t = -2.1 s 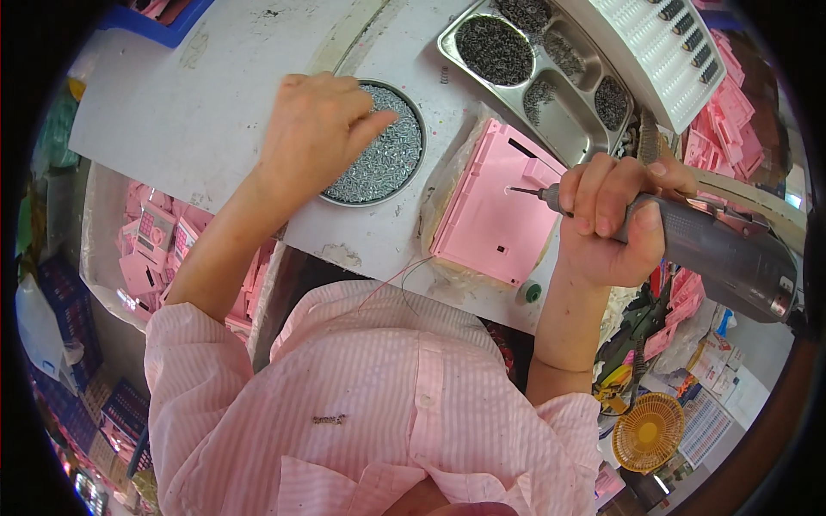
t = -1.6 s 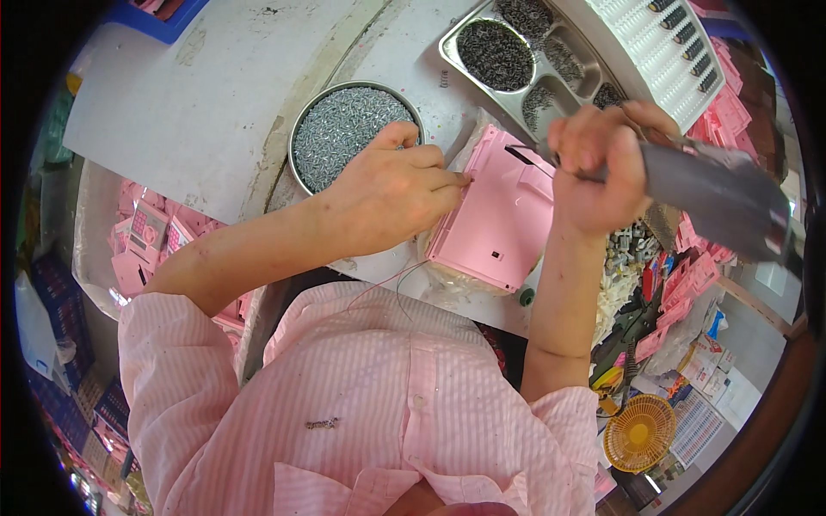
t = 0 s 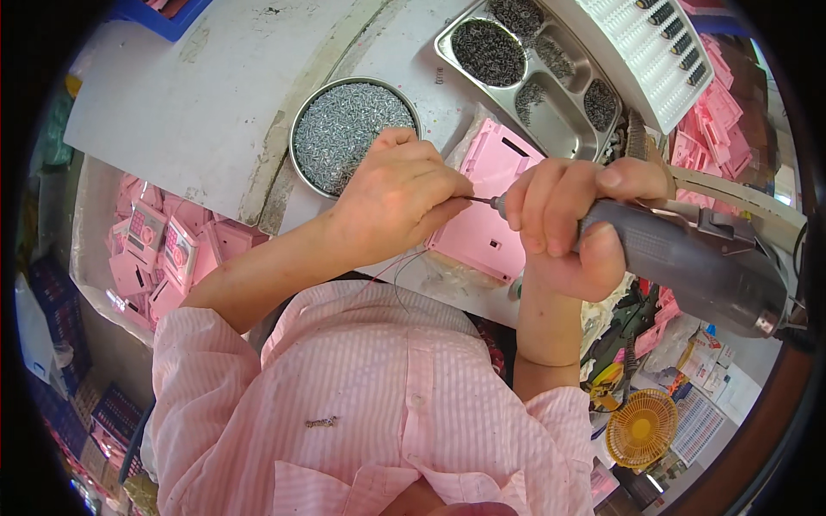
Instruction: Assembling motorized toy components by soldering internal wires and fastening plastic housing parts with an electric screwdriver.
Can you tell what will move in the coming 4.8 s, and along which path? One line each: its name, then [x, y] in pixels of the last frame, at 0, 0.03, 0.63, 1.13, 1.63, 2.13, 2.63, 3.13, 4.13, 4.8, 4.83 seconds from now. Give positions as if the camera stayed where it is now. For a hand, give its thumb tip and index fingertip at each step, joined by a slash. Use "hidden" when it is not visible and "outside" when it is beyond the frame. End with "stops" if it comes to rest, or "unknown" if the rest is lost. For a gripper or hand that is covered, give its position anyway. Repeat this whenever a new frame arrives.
gray electric screwdriver: [658, 254] [657, 255] [604, 162] [651, 259] [577, 288] [689, 310] [688, 332] [678, 172] stops
closed pink toy housing: [490, 204] [490, 204] [490, 204] [490, 204] [490, 204] [492, 216] [153, 333] hidden hidden hidden hidden
left hand: [461, 208]/[462, 195] [460, 210]/[462, 196] [385, 129]/[374, 128] [446, 221]/[443, 214] [401, 175]/[423, 147] [535, 182]/[550, 163] [152, 244]/[146, 218] unknown
right hand: [607, 242]/[611, 160] [603, 246]/[604, 162] [485, 138]/[505, 126] [570, 254]/[580, 191] [450, 270]/[474, 252] [667, 363]/[699, 285] [681, 371]/[696, 318] [655, 270]/[706, 267] [527, 188]/[535, 207] [474, 289]/[516, 245] [478, 289]/[518, 247]

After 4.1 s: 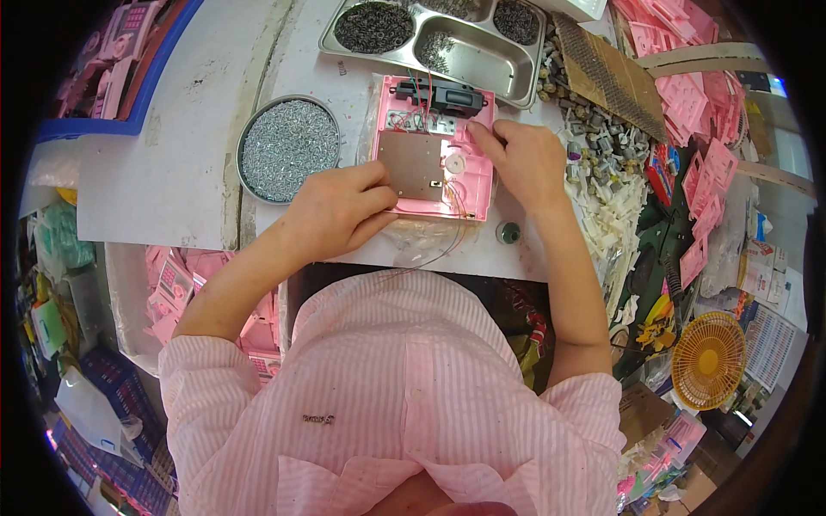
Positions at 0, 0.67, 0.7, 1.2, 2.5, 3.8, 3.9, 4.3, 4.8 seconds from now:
small round speaker: hidden hidden hidden hidden hidden hidden [402, 104] [493, 162] [449, 198]
left hand: [385, 217]/[383, 206] [437, 206]/[445, 194] [435, 205]/[444, 194] [444, 189]/[444, 178] [357, 278]/[363, 267] [374, 228]/[380, 214] [379, 227]/[387, 214] [369, 224]/[379, 209] [371, 225]/[381, 209]
right hand: [470, 129]/[495, 147] [452, 247]/[482, 189] [455, 245]/[484, 190] [510, 206]/[508, 181] [380, 225]/[386, 210] outside [429, 106]/[429, 94] [501, 175]/[506, 163] [455, 211]/[461, 195]

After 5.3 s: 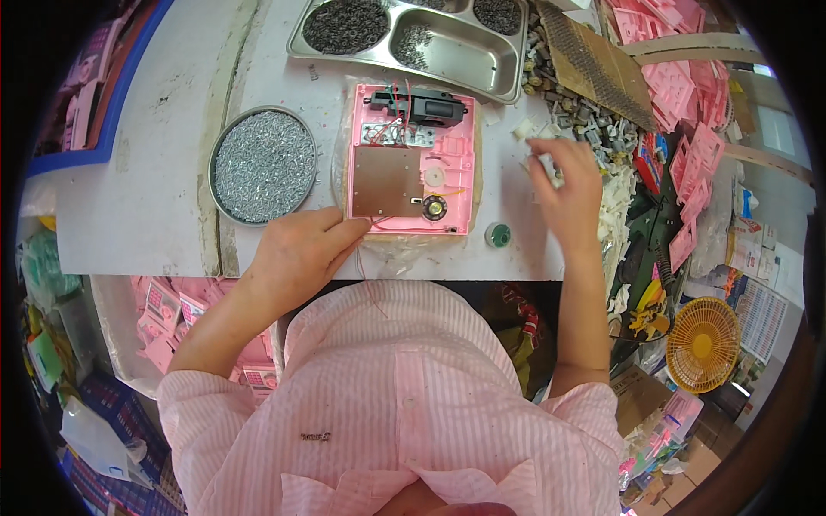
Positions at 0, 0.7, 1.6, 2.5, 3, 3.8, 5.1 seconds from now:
white plastic latch: hidden [587, 149] [549, 165] [546, 179] [554, 188] [503, 182] [506, 184]
left hand: [356, 245]/[364, 226] [464, 54]/[465, 49] [469, 59]/[467, 53] [448, 45]/[451, 38] [446, 18]/[452, 14] [431, 218]/[439, 186] [477, 171]/[473, 152]
right hand: [533, 163]/[533, 146] [581, 153]/[582, 133] [539, 170]/[542, 151] [529, 186]/[533, 167] [551, 201]/[561, 180] [499, 199]/[497, 184] [503, 216]/[498, 201]

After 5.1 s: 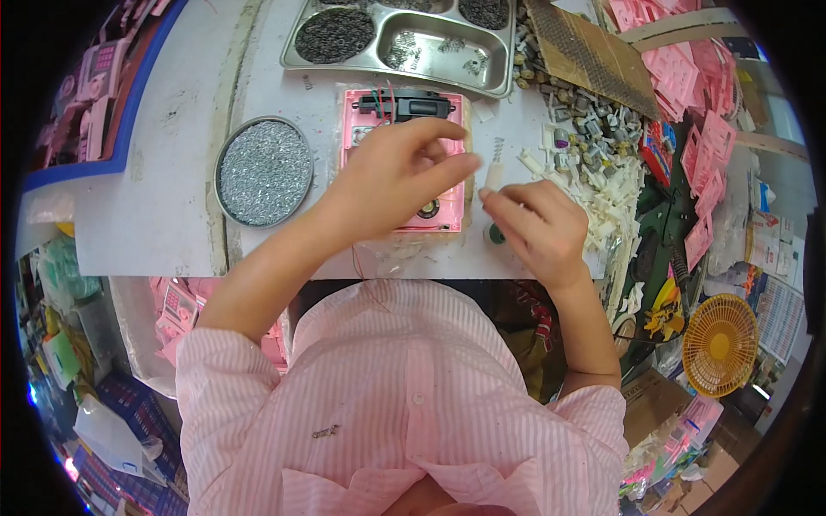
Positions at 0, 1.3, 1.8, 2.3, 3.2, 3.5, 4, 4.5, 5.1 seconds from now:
white plastic latch: [493, 177] [436, 175] stops
small coil spring: [498, 150] [415, 173] stops
small silver motor: hidden hidden hidden [496, 145] [593, 181] [581, 199] [506, 227] [496, 235] [466, 241]
left hand: [464, 165]/[462, 147] [411, 237]/[423, 191] [406, 233]/[432, 199] [458, 164]/[458, 141] [535, 34]/[522, 22] [530, 20]/[524, 12] [474, 201]/[483, 191] [444, 252]/[451, 228] [438, 255]/[442, 224]
right hand: [496, 211]/[488, 195] [462, 189]/[461, 176] [530, 129]/[524, 111] [506, 161]/[504, 137] [589, 198]/[599, 162] [574, 217]/[585, 181] [507, 244]/[505, 215] [491, 255]/[497, 211] [453, 263]/[472, 213]

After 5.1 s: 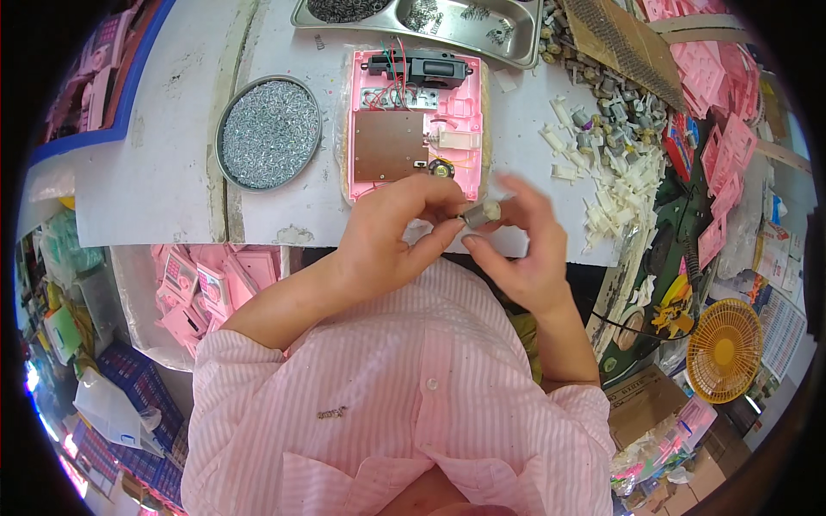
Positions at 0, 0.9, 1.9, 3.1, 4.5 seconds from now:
small silver motor: [481, 214] [473, 187] [436, 107] [464, 105] [464, 105]
left hand: [451, 227]/[458, 194] [440, 205]/[434, 179] [413, 89]/[400, 81] [409, 110]/[411, 104] [449, 118]/[446, 105]
right hand: [467, 236]/[491, 184] [480, 196]/[485, 171] [432, 111]/[434, 95] [639, 260]/[640, 258] [532, 186]/[548, 171]

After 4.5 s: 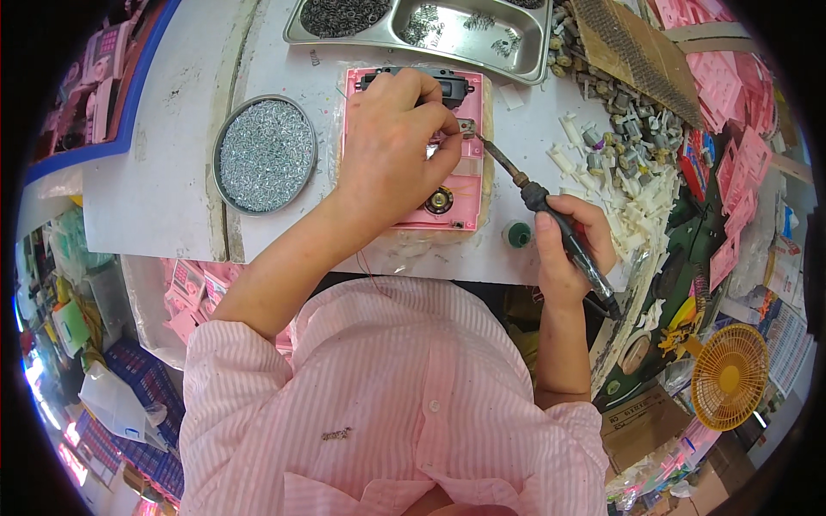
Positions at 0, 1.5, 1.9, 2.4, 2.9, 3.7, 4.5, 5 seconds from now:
black soldering iron: [555, 222] [555, 214] [550, 215] [568, 226] [592, 215] [508, 132] [526, 190] [518, 187]
left hand: [449, 140]/[445, 127] [457, 128]/[455, 117] [462, 126]/[458, 119] [466, 126]/[456, 119] [377, 114]/[365, 101] [427, 124]/[421, 124] [410, 112]/[399, 105] [409, 110]/[399, 103]
right hand: [536, 214]/[554, 198] [532, 202]/[549, 187] [523, 203]/[540, 189] [544, 215]/[564, 202] [575, 202]/[594, 187] [465, 132]/[484, 83] [496, 186]/[515, 163] [489, 183]/[501, 161]

